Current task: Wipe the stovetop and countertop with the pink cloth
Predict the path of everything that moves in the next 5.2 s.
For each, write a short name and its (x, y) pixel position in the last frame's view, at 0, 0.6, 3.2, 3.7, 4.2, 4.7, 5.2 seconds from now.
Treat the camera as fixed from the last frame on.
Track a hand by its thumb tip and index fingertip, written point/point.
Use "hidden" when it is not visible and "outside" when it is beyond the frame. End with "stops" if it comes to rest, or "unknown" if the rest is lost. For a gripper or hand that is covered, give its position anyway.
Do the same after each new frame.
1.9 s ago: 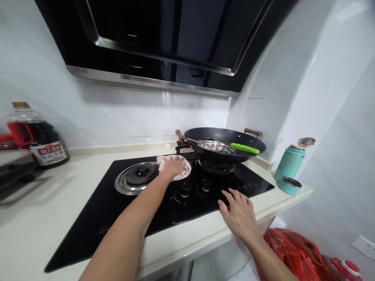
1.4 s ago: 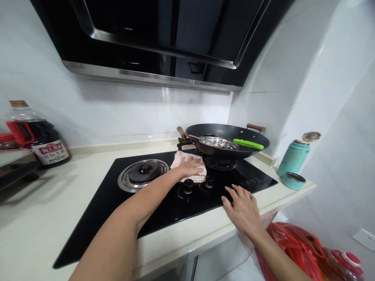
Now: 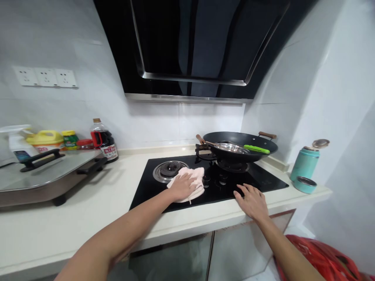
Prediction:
pink cloth: (189, 184) (161, 197) (115, 185) (67, 236) (9, 259) (148, 230) (197, 220)
left hand: (197, 185)/(197, 179) (168, 198)/(170, 188) (124, 179)/(122, 173) (79, 226)/(86, 210) (31, 246)/(31, 232) (165, 243)/(163, 217) (219, 234)/(211, 198)

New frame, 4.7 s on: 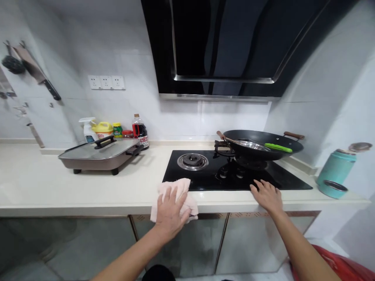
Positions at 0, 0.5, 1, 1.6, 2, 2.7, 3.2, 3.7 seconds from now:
pink cloth: (175, 199) (214, 199) (211, 196) (245, 194) (260, 186) (241, 170) (230, 162) (214, 167)
left hand: (188, 210)/(186, 192) (232, 212)/(228, 184) (172, 180)/(173, 173) (164, 186)/(163, 181) stops
right hand: (252, 185)/(255, 180) (248, 182)/(246, 176) (193, 197)/(195, 185) (242, 187)/(238, 179) (260, 177)/(261, 175) (236, 166)/(234, 164) (220, 163)/(217, 161) (206, 171)/(202, 171)

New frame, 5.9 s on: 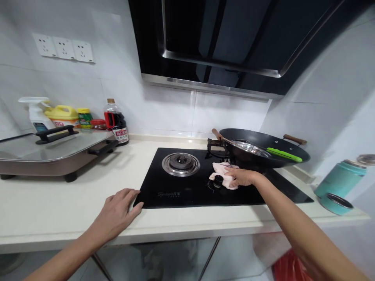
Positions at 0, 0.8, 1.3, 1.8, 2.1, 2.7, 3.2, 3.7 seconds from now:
pink cloth: (225, 176) (207, 171) (185, 183) (197, 198) (232, 211) (229, 205) (228, 205) (222, 202)
right hand: (230, 187)/(223, 180) (209, 180)/(207, 171) (173, 190)/(177, 182) (191, 205)/(195, 191) (227, 212)/(228, 200) (218, 194)/(221, 188) (222, 203)/(231, 191) (213, 190)/(221, 183)

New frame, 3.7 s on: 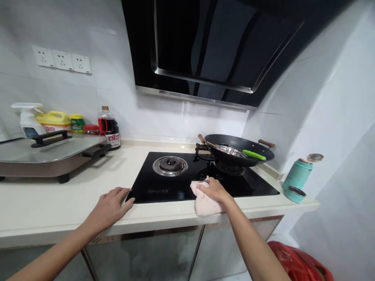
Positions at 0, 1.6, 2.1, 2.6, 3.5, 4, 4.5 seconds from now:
pink cloth: (206, 197) (195, 165) (213, 172) (217, 172) (234, 194) (230, 200) (168, 208)
right hand: (198, 186)/(206, 181) (194, 164)/(193, 160) (211, 166)/(212, 167) (219, 169)/(216, 167) (234, 186)/(235, 186) (225, 195)/(228, 186) (164, 203)/(166, 190)

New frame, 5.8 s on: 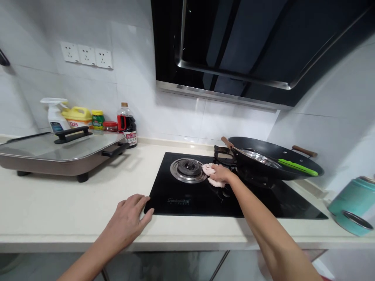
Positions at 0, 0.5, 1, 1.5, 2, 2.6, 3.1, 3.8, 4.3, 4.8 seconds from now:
pink cloth: (214, 174) (201, 186) (175, 210) (200, 196) (204, 202) (203, 214) (206, 212) stops
left hand: (150, 209)/(150, 201) (150, 208)/(150, 200) (149, 207)/(150, 200) (150, 206)/(149, 198) (151, 207)/(150, 200) (204, 207)/(206, 190) (206, 214)/(209, 201) stops
right hand: (209, 177)/(210, 167) (194, 192)/(193, 178) (174, 211)/(175, 203) (209, 180)/(204, 169) (192, 206)/(189, 202) (212, 198)/(209, 192) (225, 189)/(228, 186) (232, 183)/(232, 184) (228, 191)/(226, 183) (227, 188)/(226, 188)

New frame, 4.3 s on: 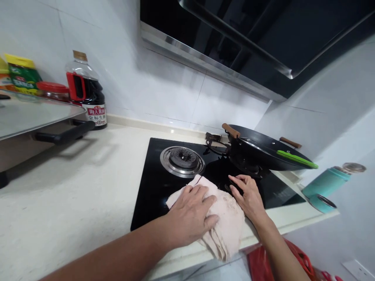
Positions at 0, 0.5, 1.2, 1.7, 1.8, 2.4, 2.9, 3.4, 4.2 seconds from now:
pink cloth: (214, 215) (214, 215) (215, 214) (212, 213) (212, 213) (212, 210) (220, 213) (241, 204) (240, 206)
left hand: (216, 218)/(217, 203) (217, 217)/(216, 203) (216, 217)/(217, 202) (214, 213)/(214, 198) (214, 213)/(214, 197) (213, 211)/(213, 196) (215, 213)/(215, 202) (221, 249)/(226, 239) (217, 249)/(225, 238)
right hand: (232, 186)/(228, 177) (231, 183)/(229, 182) (248, 185)/(253, 199) (268, 208)/(261, 208) (274, 213)/(265, 210) (277, 244)/(269, 236) (242, 206)/(240, 209) (254, 178)/(246, 173) (227, 173)/(226, 177)

